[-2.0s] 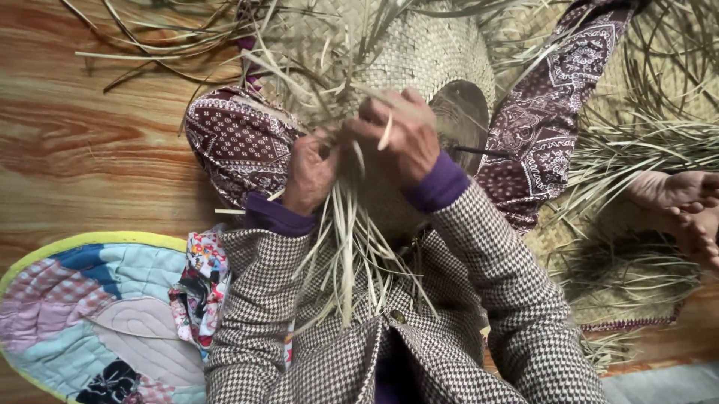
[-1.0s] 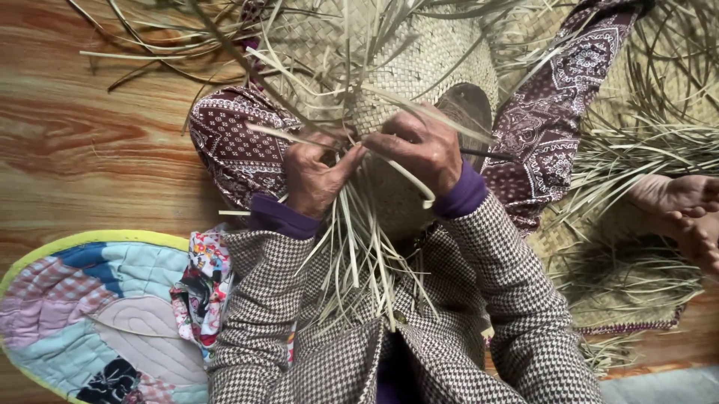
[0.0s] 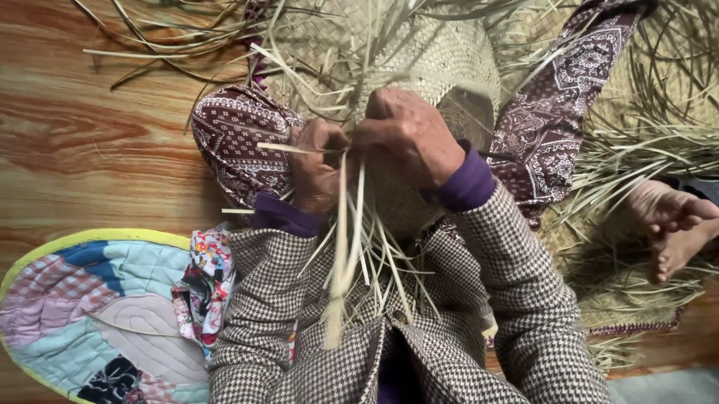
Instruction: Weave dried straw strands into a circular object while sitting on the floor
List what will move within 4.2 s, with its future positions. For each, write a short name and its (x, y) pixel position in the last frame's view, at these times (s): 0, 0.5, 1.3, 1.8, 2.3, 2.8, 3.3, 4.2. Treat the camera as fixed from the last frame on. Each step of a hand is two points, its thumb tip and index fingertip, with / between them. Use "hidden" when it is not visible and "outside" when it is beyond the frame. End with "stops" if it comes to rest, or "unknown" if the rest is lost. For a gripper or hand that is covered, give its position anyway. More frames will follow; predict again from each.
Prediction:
left hand: (366, 143)/(347, 144) (358, 144)/(355, 143) (356, 143)/(357, 140) (341, 159)/(342, 151) (315, 151)/(333, 141) (294, 144)/(312, 134) (336, 148)/(329, 141) (328, 145)/(331, 143)
right hand: (358, 138)/(358, 137) (399, 159)/(399, 155) (304, 219)/(308, 220) (304, 217)/(298, 214) (354, 231)/(339, 223) (368, 154)/(355, 133) (367, 155)/(356, 135) (386, 239)/(385, 234)

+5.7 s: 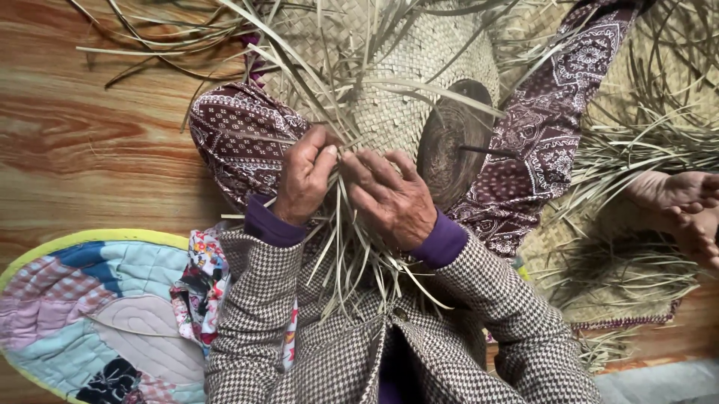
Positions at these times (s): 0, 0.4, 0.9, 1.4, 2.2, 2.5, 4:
left hand: (336, 148)/(343, 150) (340, 145)/(343, 153) (345, 143)/(346, 151) (341, 142)/(343, 147) (344, 143)/(349, 144) (345, 146)/(355, 146) (349, 140)/(351, 137)
right hand: (355, 188)/(350, 183) (373, 188)/(372, 186) (362, 167)/(373, 171) (356, 179)/(357, 177) (337, 128)/(338, 128) (335, 128)/(343, 128) (356, 126)/(340, 124)

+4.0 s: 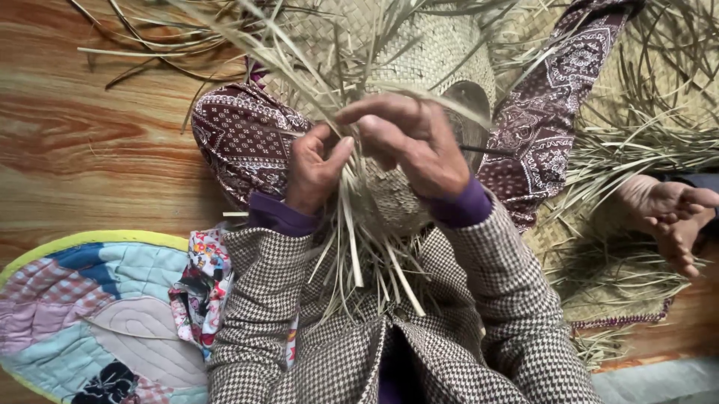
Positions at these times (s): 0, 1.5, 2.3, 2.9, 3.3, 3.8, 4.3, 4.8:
left hand: (352, 140)/(354, 137) (359, 139)/(357, 147) (355, 139)/(354, 131) (357, 138)/(359, 135) (350, 134)/(348, 142) (350, 143)/(349, 135) (361, 144)/(352, 130) (366, 145)/(356, 138)
right hand: (361, 125)/(345, 123) (367, 149)/(364, 144) (354, 120)/(358, 121) (354, 115)/(364, 119) (369, 181)/(366, 174) (372, 188)/(365, 183) (369, 190)/(365, 179) (371, 140)/(369, 133)

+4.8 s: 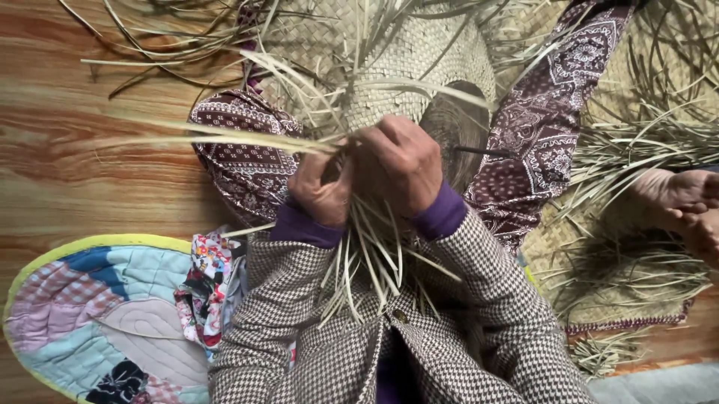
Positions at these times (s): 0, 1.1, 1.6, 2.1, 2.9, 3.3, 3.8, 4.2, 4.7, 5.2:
partly woven straw hat on a round wooden mold: (401, 114) (451, 117) (468, 110) (473, 114) (457, 119) (455, 127) (460, 133) (452, 132) (460, 132) (444, 128)
left hand: (359, 147)/(348, 140) (394, 133)/(357, 112) (365, 144)/(360, 135) (252, 160)/(251, 142) (375, 141)/(371, 135) (364, 145)/(358, 158) (362, 180)/(362, 191) (352, 181)/(353, 183) (362, 205)/(364, 204) (351, 207)/(352, 203)
right hand: (362, 143)/(360, 136) (478, 141)/(464, 141) (321, 227)/(309, 217) (526, 177)/(519, 167) (486, 128)/(486, 140) (479, 132)/(482, 141) (478, 127)/(483, 136) (478, 122)/(480, 128) (502, 135)/(499, 134) (491, 134)/(487, 131)

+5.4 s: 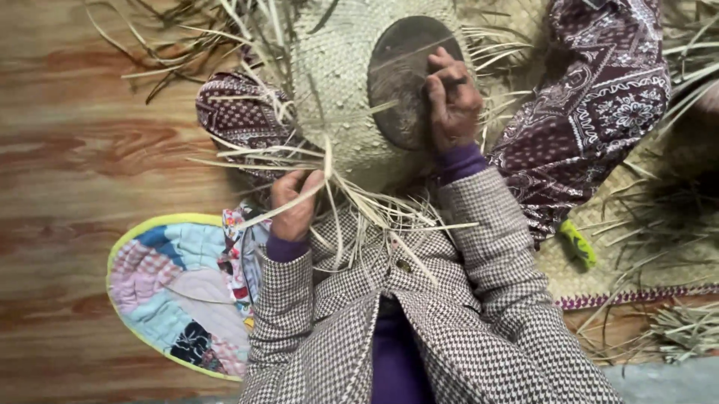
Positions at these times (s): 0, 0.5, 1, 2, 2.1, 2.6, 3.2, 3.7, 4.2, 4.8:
partly woven straw hat on a round wooden mold: (376, 90) (368, 92) (353, 101) (351, 103) (351, 104) (352, 102) (342, 102) (356, 102) stops
right hand: (430, 80)/(430, 84) (371, 150)/(364, 148) (340, 195)/(355, 189) (318, 206)/(323, 207) (325, 206)/(328, 207) (325, 187)/(336, 189) (274, 167)/(279, 174) (308, 179)/(321, 182) (333, 186)/(349, 183) (321, 179)/(331, 182)

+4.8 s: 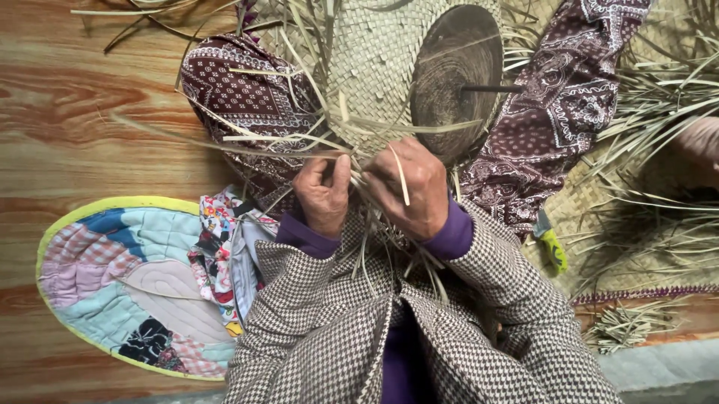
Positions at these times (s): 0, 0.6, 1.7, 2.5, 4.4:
left hand: (347, 159)/(349, 161) (354, 153)/(354, 158) (353, 154)/(349, 158) (342, 173)/(325, 166) (341, 155)/(344, 159)
right hand: (359, 167)/(368, 172) (346, 145)/(353, 146) (338, 155)/(348, 153) (347, 150)/(343, 151) (341, 265)/(334, 256)

